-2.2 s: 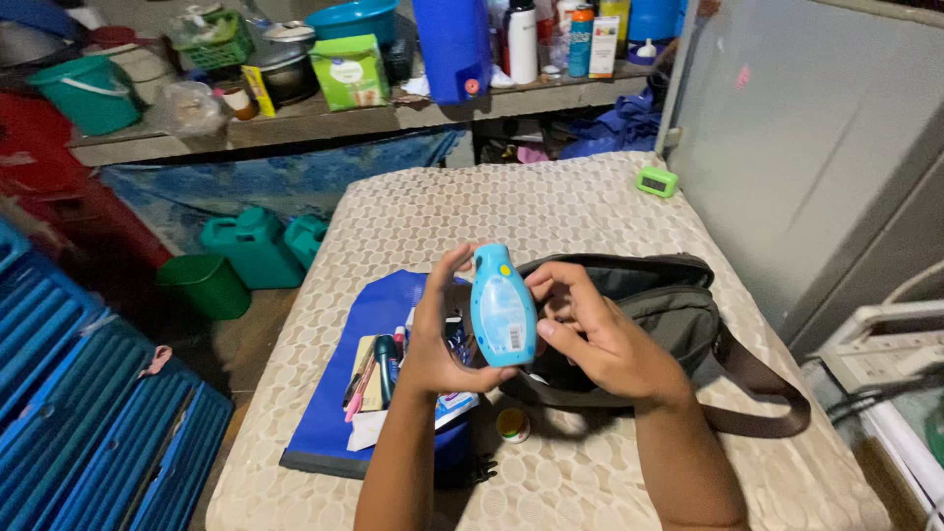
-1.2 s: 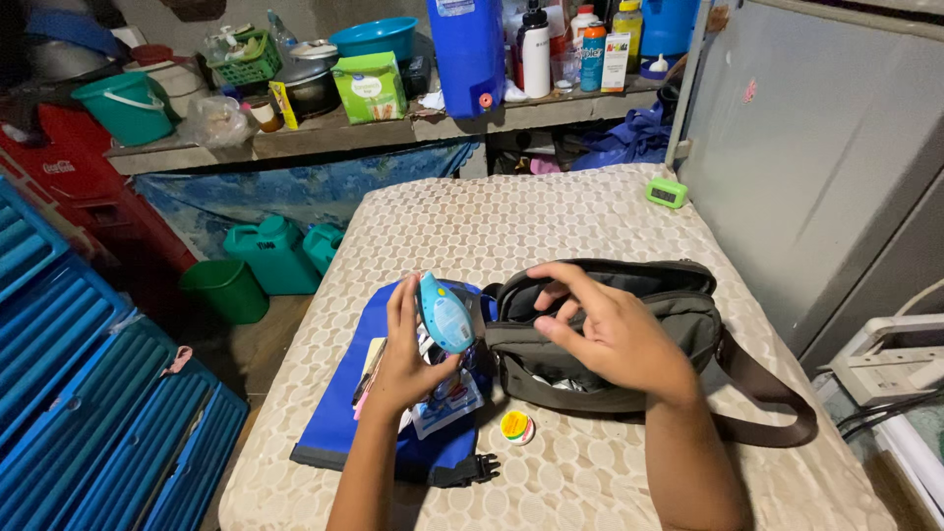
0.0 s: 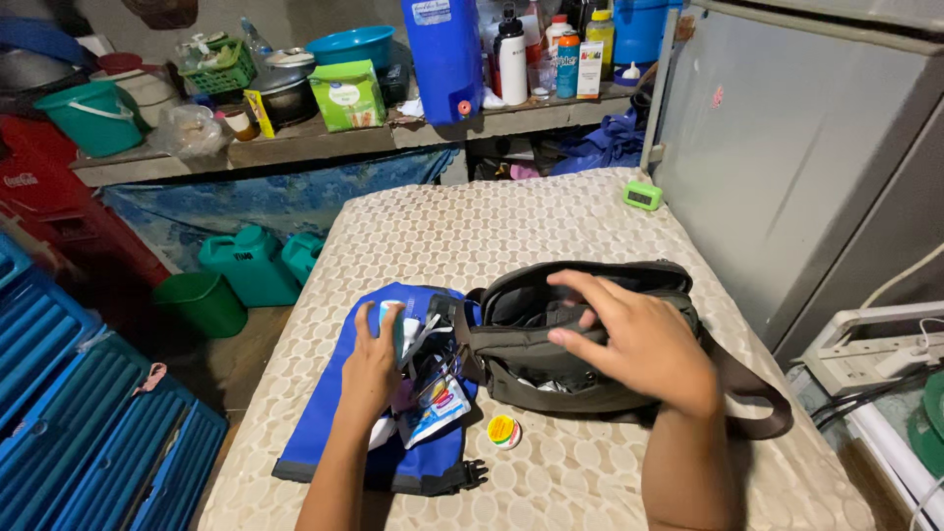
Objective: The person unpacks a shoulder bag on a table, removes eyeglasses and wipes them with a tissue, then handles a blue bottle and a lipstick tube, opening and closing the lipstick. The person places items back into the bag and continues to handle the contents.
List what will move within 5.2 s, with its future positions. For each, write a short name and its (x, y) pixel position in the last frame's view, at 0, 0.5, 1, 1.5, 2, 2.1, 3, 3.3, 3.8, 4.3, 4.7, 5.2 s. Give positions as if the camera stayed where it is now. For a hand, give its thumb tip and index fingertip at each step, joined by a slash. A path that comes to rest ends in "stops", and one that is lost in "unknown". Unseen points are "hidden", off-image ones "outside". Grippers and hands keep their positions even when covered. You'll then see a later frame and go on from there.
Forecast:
light blue bottle: (392, 324) (405, 336) (412, 331) (409, 343) (404, 361) stops
lipstick tube with black band: hidden hidden hidden hidden hidden hidden (541, 259) (532, 270) (531, 292) (532, 301) (515, 304) (513, 319)
clear lipstick cap: hidden hidden hidden hidden hidden hidden (581, 247) (567, 275) (566, 289) (568, 299) (551, 308) (552, 326)
left hand: (382, 366)/(400, 309) (411, 361)/(401, 313) (428, 350)/(417, 340) (438, 349)/(419, 339) (467, 336)/(449, 292) (472, 336)/(465, 292) (494, 272)/(505, 259) (510, 284)/(499, 249) (517, 304)/(493, 281) (518, 320)/(489, 291) (507, 308)/(482, 301) (506, 323)/(474, 325)
right hand: (561, 340)/(560, 283) (555, 341)/(549, 319) (564, 333)/(546, 328) (565, 340)/(553, 334) (571, 319)/(566, 310) (567, 315)/(567, 305) (599, 245)/(589, 225) (566, 286)/(558, 273) (569, 290)/(561, 285) (574, 293)/(561, 299) (522, 326)/(522, 291) (528, 345)/(530, 316)

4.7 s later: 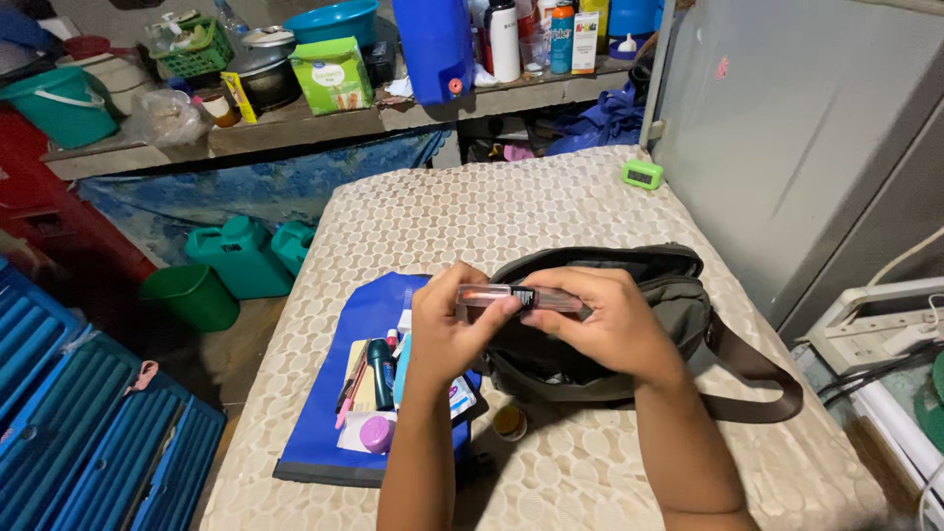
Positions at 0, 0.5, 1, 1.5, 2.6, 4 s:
lipstick tube with black band: (521, 298) (519, 314) (496, 309) (435, 269) (516, 300) (515, 292)
clear lipstick cap: (559, 301) (560, 320) (540, 318) (596, 289) (591, 309) (579, 274)
left hand: (512, 302)/(485, 295) (511, 318)/(477, 320) (494, 311)/(480, 308) (422, 279)/(418, 264) (515, 323)/(509, 290) (508, 312)/(489, 279)
right hand: (529, 321)/(528, 284) (535, 341)/(537, 310) (522, 341)/(524, 320) (581, 304)/(574, 273) (537, 301)/(536, 284) (587, 306)/(557, 232)

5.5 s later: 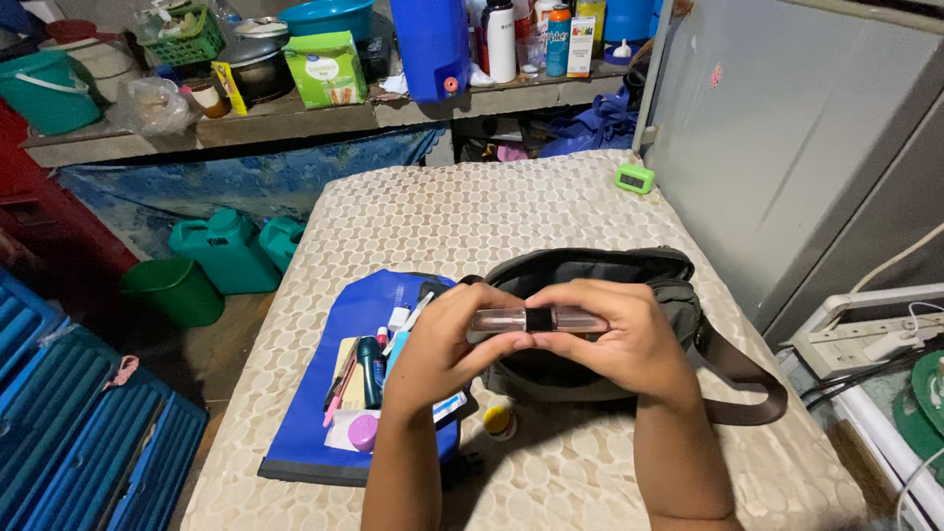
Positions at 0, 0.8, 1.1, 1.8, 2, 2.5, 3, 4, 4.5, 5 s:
lipstick tube with black band: (537, 319) (535, 317) (547, 325) (497, 295) (478, 284) (511, 281) (505, 305) (549, 332) (529, 303) (513, 303)
clear lipstick cap: (581, 320) (578, 327) (585, 333) (544, 301) (521, 278) (553, 270) (516, 356) (561, 284) (525, 256) (494, 261)
left hand: (524, 343)/(512, 310) (519, 325)/(508, 315) (535, 339)/(513, 321) (489, 276)/(482, 290) (455, 269)/(453, 291) (494, 306)/(487, 292) (489, 295)/(505, 264) (534, 412)/(526, 289) (541, 368)/(497, 247) (538, 355)/(486, 264)
right hand: (540, 339)/(537, 302) (537, 337)/(540, 311) (540, 348)/(535, 314) (526, 321)/(531, 287) (556, 292)/(558, 258) (582, 272)/(584, 250) (524, 399)/(539, 352) (587, 272)/(585, 245) (530, 339)/(552, 248) (522, 353)/(535, 261)

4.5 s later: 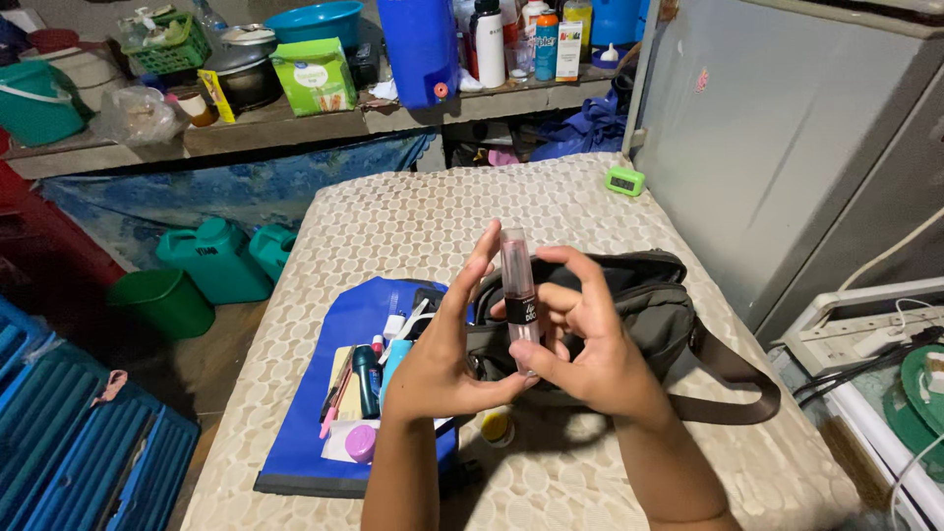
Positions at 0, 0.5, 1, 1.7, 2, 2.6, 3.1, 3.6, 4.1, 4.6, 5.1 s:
lipstick tube with black band: (521, 311) (504, 311) (505, 312) (519, 324) (525, 323) (510, 315) (508, 316) (532, 295) (567, 289) (530, 290) (530, 281)
clear lipstick cap: (515, 264) (484, 270) (485, 267) (504, 274) (515, 270) (500, 267) (488, 271) (485, 272) (557, 341) (544, 341) (480, 292)
left hand: (534, 376)/(487, 257) (531, 363)/(476, 274) (553, 369)/(484, 270) (559, 407)/(487, 272) (555, 408)/(459, 276) (553, 395)/(470, 275) (537, 362)/(467, 262) (525, 359)/(444, 260) (551, 389)/(546, 326) (558, 387)/(489, 259) (471, 310)/(468, 282)
right hand: (522, 346)/(542, 255) (515, 361)/(525, 268) (534, 326)/(529, 273) (527, 362)/(540, 322) (541, 350)/(545, 328) (529, 333)/(541, 255) (506, 370)/(523, 267) (558, 331)/(587, 268) (591, 274)/(603, 222) (523, 311)/(527, 245) (540, 296)/(555, 259)

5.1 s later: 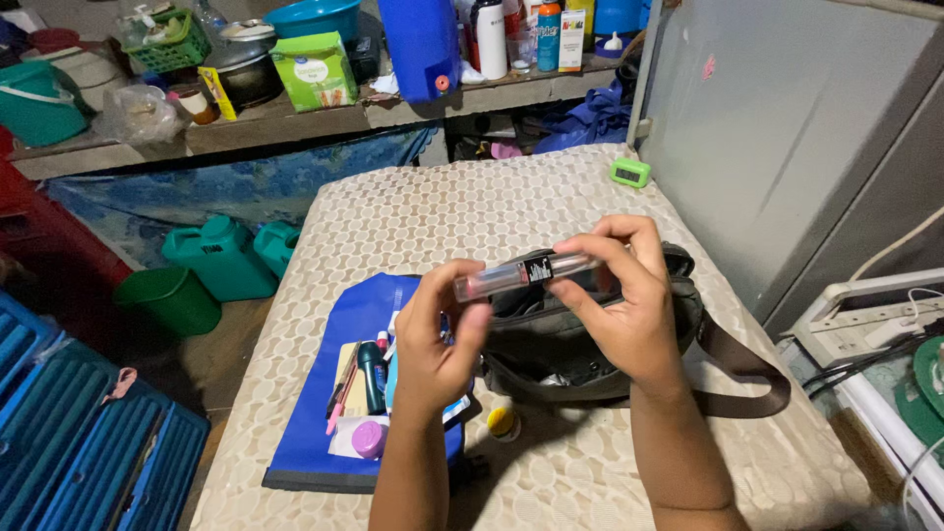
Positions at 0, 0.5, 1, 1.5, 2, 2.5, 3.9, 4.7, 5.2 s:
lipstick tube with black band: (538, 270) (530, 316) (603, 268) (595, 300) (594, 260) (555, 272) (515, 293) (527, 298) (520, 285)
clear lipstick cap: (487, 282) (488, 320) (329, 310) (451, 297) (432, 296) (456, 262) (478, 241) (479, 249) (467, 248)
left hand: (478, 299)/(474, 271) (494, 310)/(467, 322) (292, 307)/(329, 327) (432, 288)/(437, 311) (391, 282)/(419, 315) (458, 284)/(446, 249) (475, 262)/(487, 238) (484, 270)/(478, 238) (478, 265)/(464, 236)
right hand: (548, 286)/(564, 248) (524, 332)/(519, 292) (587, 290)/(598, 252) (572, 328)/(581, 279) (597, 277)/(589, 252) (569, 283)/(551, 263) (501, 309)/(497, 288) (506, 319)/(519, 285) (514, 300)/(507, 281)

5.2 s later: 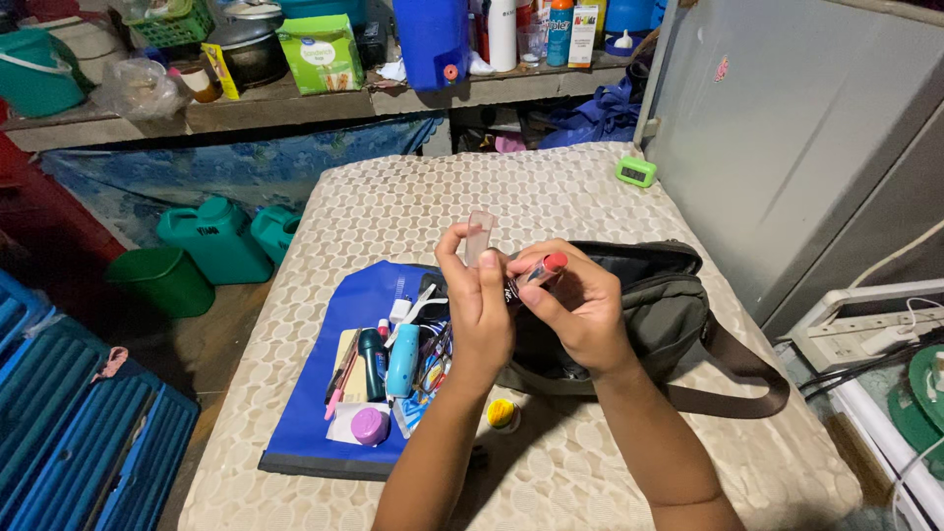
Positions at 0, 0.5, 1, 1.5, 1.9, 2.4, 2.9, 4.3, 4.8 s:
lipstick tube with black band: (531, 277) (543, 280) (538, 280) (529, 281) (531, 276) (520, 281) (518, 285) (540, 259) (541, 265)
clear lipstick cap: (478, 237) (486, 244) (485, 241) (475, 240) (494, 237) (483, 235) (488, 232) (486, 259) (491, 269)
left hand: (489, 255)/(474, 226) (498, 261)/(478, 232) (496, 260)/(478, 228) (484, 256)/(465, 223) (490, 257)/(490, 225) (483, 258)/(481, 227) (485, 252)/(493, 228) (489, 273)/(484, 243) (499, 286)/(499, 256)
right hand: (525, 292)/(519, 272) (522, 295)/(536, 273) (534, 298)/(533, 271) (526, 302)/(522, 263) (533, 288)/(546, 243) (516, 297)/(521, 265) (514, 303)/(522, 270) (543, 288)/(545, 253) (554, 284)/(570, 248)

